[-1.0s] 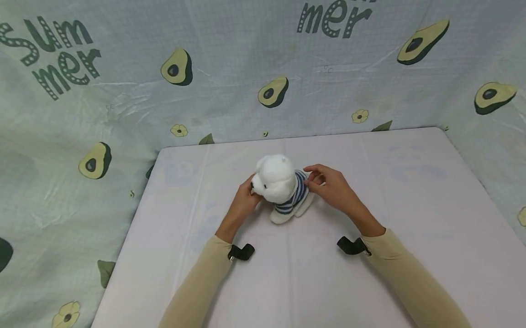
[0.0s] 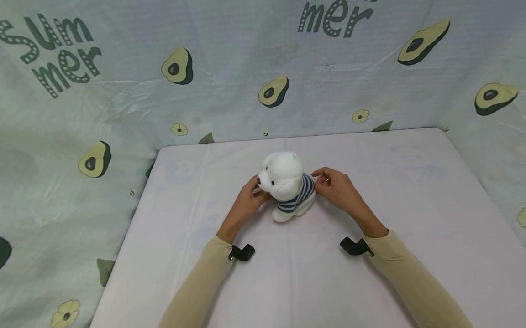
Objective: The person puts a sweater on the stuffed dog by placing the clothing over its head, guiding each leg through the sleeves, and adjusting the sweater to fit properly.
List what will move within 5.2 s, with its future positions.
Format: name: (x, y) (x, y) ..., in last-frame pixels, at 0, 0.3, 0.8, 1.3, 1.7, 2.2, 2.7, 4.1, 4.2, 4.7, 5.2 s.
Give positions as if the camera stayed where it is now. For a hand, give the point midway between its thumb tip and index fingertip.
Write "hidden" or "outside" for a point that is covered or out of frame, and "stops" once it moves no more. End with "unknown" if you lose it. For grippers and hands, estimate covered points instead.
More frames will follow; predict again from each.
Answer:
right hand: (310, 180) (304, 176) (304, 176) (307, 176) (310, 185) (310, 183) (297, 173) (304, 197) (303, 196) (293, 195) (288, 195)

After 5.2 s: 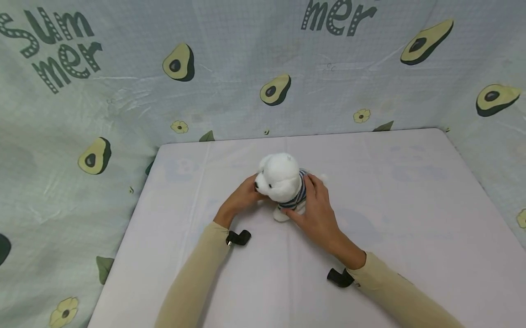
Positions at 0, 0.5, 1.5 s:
right hand: (291, 193) (301, 188) (296, 186)

